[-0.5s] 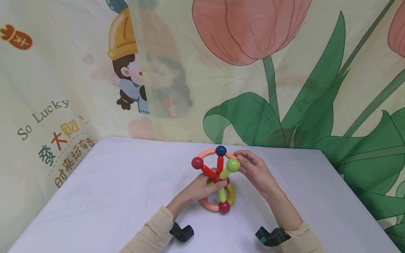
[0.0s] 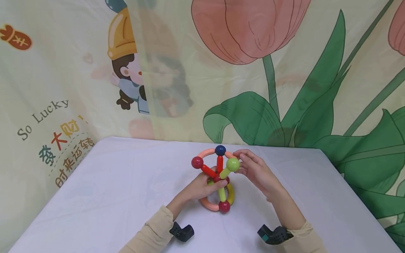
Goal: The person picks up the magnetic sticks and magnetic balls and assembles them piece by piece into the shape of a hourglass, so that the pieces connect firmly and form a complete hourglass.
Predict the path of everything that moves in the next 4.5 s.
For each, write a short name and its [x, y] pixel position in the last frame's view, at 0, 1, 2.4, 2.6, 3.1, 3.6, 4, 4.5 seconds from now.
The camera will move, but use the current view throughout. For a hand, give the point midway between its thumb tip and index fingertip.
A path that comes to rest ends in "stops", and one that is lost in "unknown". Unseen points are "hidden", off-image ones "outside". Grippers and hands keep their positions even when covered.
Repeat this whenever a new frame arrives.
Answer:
pink curved magnetic stick: hidden [271, 197] [275, 195] [271, 190] [259, 176] [253, 164] [251, 164] [250, 164]
left hand: [226, 179] [221, 165] [218, 169] [218, 169] [219, 169] stops
right hand: [235, 156] [238, 157] [270, 196] [267, 190] [256, 174] [251, 162] stops

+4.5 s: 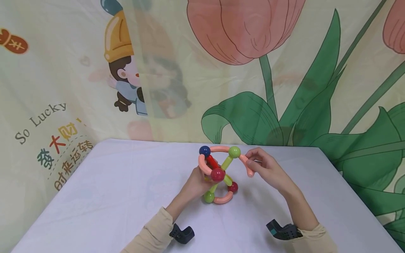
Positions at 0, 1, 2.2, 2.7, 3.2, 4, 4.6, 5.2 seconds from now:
pink curved magnetic stick: [247, 164] [235, 170] [234, 173] [236, 169] [234, 171] [227, 174] [223, 174] [224, 174]
right hand: [246, 161] [236, 163] [235, 162] [238, 157] [237, 158] [233, 161] [232, 161] [234, 157]

